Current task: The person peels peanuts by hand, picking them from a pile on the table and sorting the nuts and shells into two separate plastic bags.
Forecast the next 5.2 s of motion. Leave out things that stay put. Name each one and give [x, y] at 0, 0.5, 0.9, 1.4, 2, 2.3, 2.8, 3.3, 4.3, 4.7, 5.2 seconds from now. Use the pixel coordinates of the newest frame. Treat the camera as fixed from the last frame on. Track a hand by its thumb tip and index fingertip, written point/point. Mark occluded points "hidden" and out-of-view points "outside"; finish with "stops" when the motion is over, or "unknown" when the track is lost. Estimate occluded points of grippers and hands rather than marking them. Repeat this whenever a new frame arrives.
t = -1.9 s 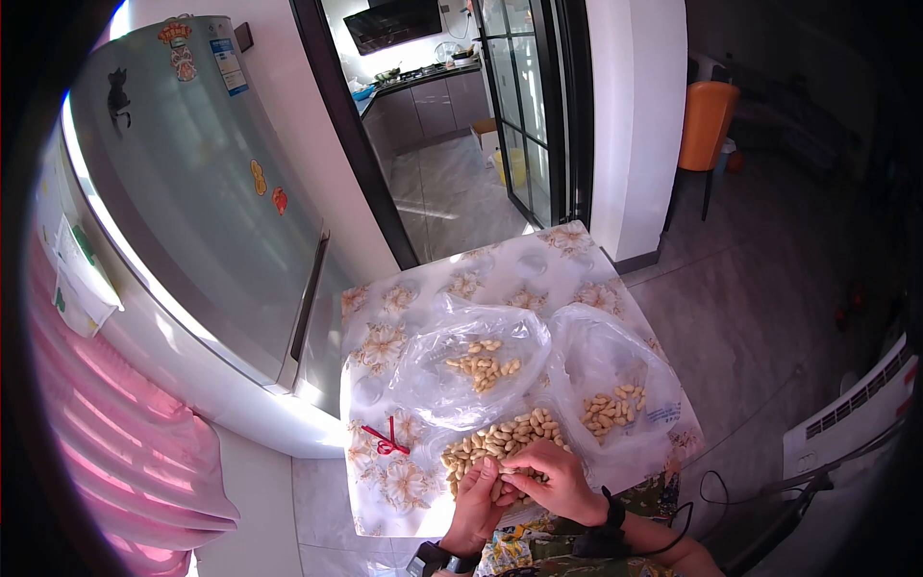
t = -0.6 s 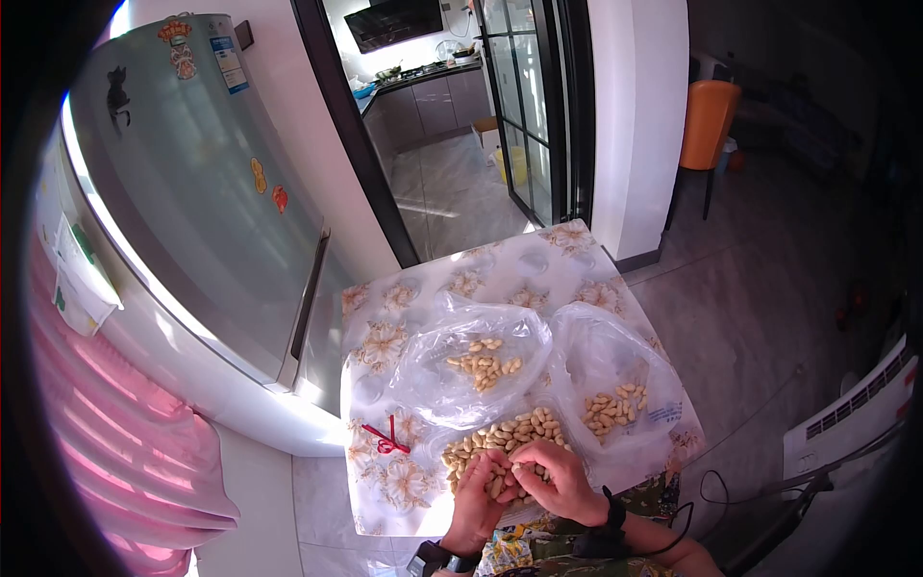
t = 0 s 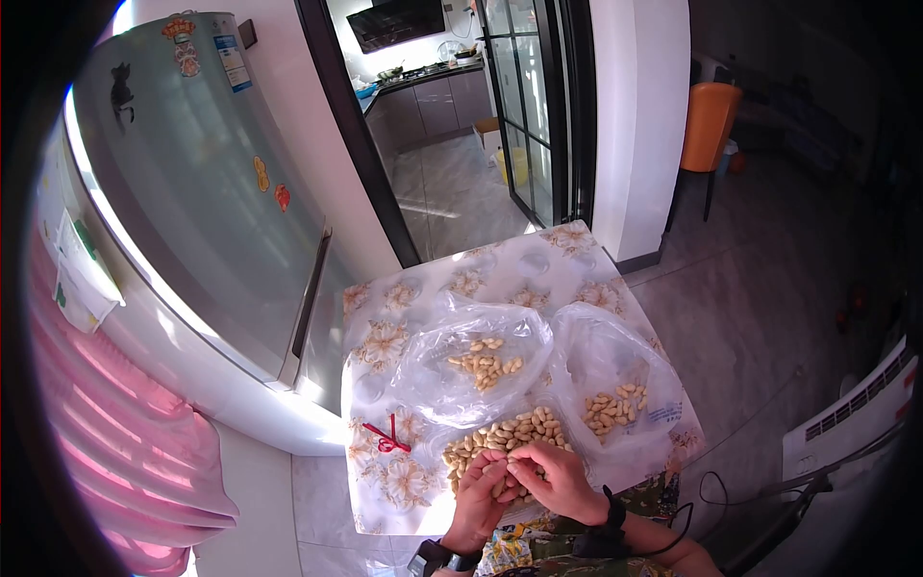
peanut in shell: [512, 462] [505, 433] hidden hidden hidden hidden hidden hidden hidden hidden hidden
peanut in shell: hidden hidden hidden hidden [505, 462] [509, 465] [506, 464] [511, 460] [507, 463] [512, 463] [490, 386]
left hand: [499, 463]/[501, 457] [496, 462]/[499, 454] [480, 455]/[501, 452] [476, 453]/[507, 442] [494, 460]/[505, 455] [491, 458]/[501, 464] [500, 463]/[505, 459] [501, 465]/[505, 462] [492, 457]/[507, 466] [496, 461]/[507, 464] [486, 457]/[507, 464]
right hand: [514, 468]/[518, 461] [514, 436]/[513, 428] [485, 418]/[483, 395] [501, 473]/[503, 466] [509, 469]/[519, 457] [511, 472]/[510, 457] [510, 470]/[522, 461] [512, 466]/[515, 454] [513, 468]/[513, 457] [514, 469]/[514, 457] [499, 394]/[498, 382]

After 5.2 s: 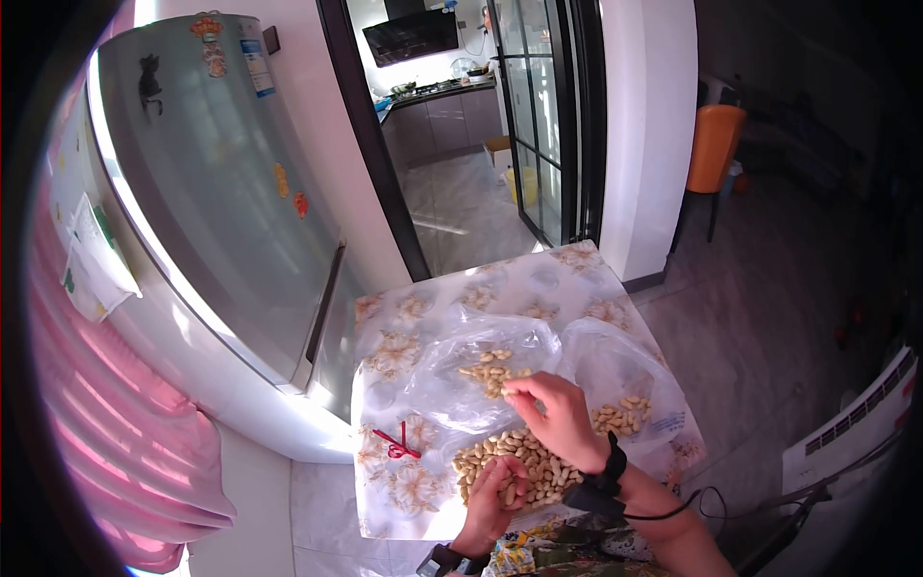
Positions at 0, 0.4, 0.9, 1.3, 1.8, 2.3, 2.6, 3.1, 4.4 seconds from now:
right hand: [514, 399]/[514, 387] [507, 463]/[505, 451] [517, 485]/[516, 473] [527, 471]/[527, 464] [523, 476]/[526, 467] [527, 471]/[530, 463] [525, 473]/[529, 462] [527, 474]/[531, 464] [548, 467]/[549, 452]

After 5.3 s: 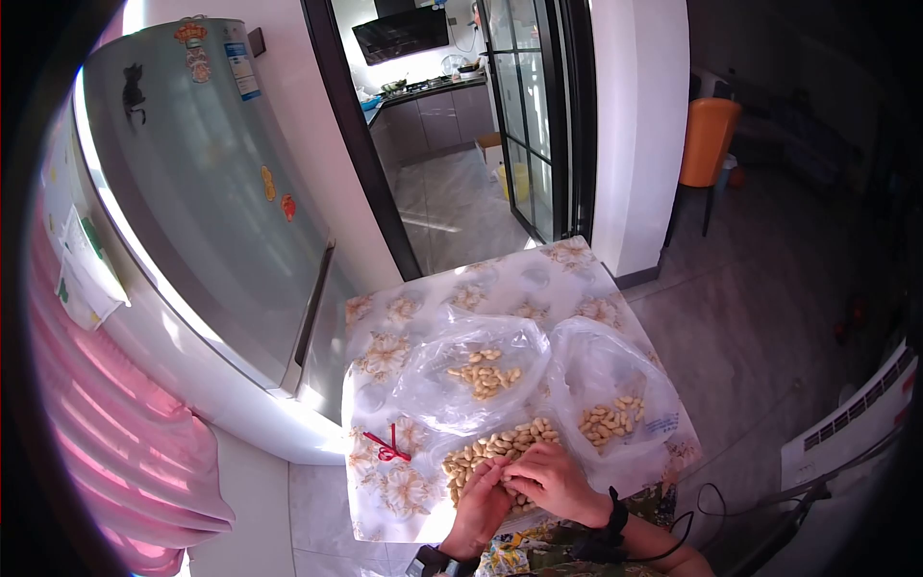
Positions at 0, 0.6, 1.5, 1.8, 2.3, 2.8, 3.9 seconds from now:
left hand: [491, 468]/[503, 460] [498, 470]/[506, 461] [508, 475]/[519, 470] [502, 472]/[507, 476] stops
right hand: [511, 482]/[510, 473] [513, 482]/[524, 472] [519, 477]/[531, 467] [518, 481]/[528, 470] [521, 478]/[524, 468] [514, 489]/[525, 475] [522, 474]/[520, 462]

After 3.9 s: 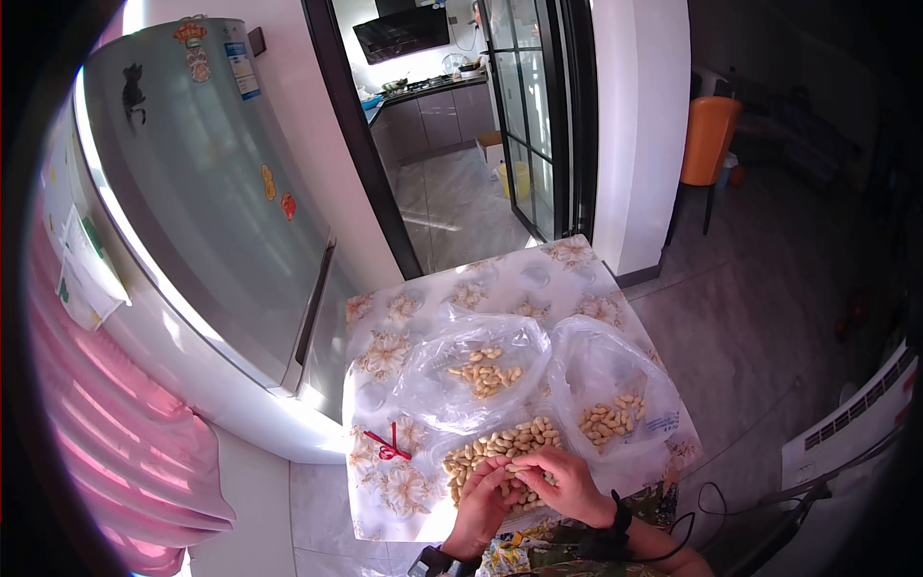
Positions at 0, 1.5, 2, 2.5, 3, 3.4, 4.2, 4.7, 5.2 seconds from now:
peanut in shell: [515, 467] [491, 429] hidden hidden hidden hidden hidden hidden hidden
peanut in shell: hidden hidden hidden [500, 477] [517, 470] [516, 471] [514, 467] [509, 466] [524, 461]
right hand: [523, 473]/[520, 461] [503, 434]/[503, 422] [481, 455]/[479, 442] [506, 488]/[504, 472] [523, 475]/[524, 464] [520, 479]/[517, 464] [526, 473]/[519, 462] [525, 472]/[519, 463] [533, 467]/[528, 453]

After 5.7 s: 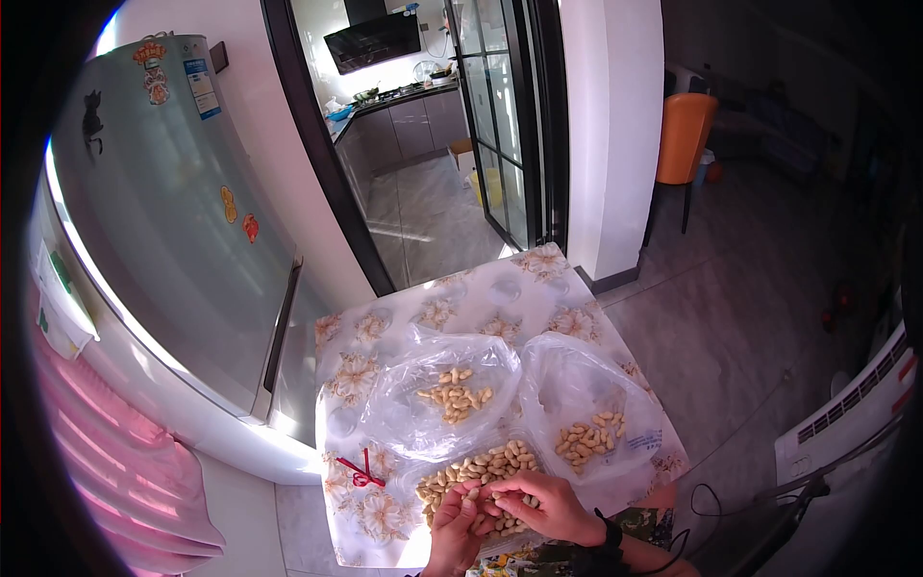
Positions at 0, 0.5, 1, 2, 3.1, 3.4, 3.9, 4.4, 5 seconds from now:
peanut in shell: [495, 495] [494, 495] [494, 495] [599, 422] hidden hidden hidden hidden hidden
peanut in shell: [473, 493] [471, 492] [473, 492] [482, 499] [487, 499] [484, 502] [484, 503] [490, 500] [490, 498]
left hand: [465, 492]/[475, 482] [464, 492]/[475, 486] [465, 492]/[475, 488] [470, 497]/[485, 495] [483, 504]/[485, 496] [477, 503]/[480, 501] [470, 498]/[479, 501] [475, 499]/[478, 492] [482, 519]/[478, 491]
right hand: [502, 499]/[496, 487] [501, 501]/[494, 489] [502, 503]/[496, 488] [600, 425]/[609, 415] [494, 506]/[492, 494] [492, 510]/[493, 497] [492, 511]/[493, 500] [496, 505]/[493, 495] [496, 503]/[493, 490]

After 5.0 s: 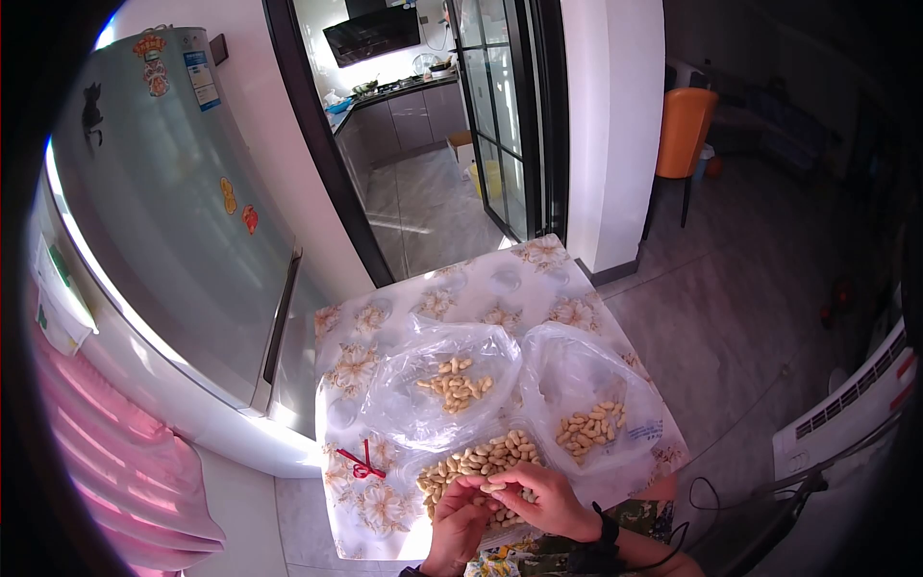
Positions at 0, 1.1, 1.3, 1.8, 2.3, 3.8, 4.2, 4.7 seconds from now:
peanut in shell: [492, 488] [598, 419] hidden hidden hidden hidden hidden hidden
left hand: [484, 509]/[479, 481] [477, 492]/[479, 483] [471, 489]/[479, 478] [465, 487]/[482, 474] [482, 494]/[486, 480] [471, 493]/[484, 491] [468, 491]/[484, 492] [476, 493]/[486, 493]
right hand: [498, 493]/[495, 480] [609, 428]/[611, 414] [541, 469]/[540, 459] [486, 510]/[481, 496] [496, 493]/[499, 484] [496, 500]/[498, 489] stops

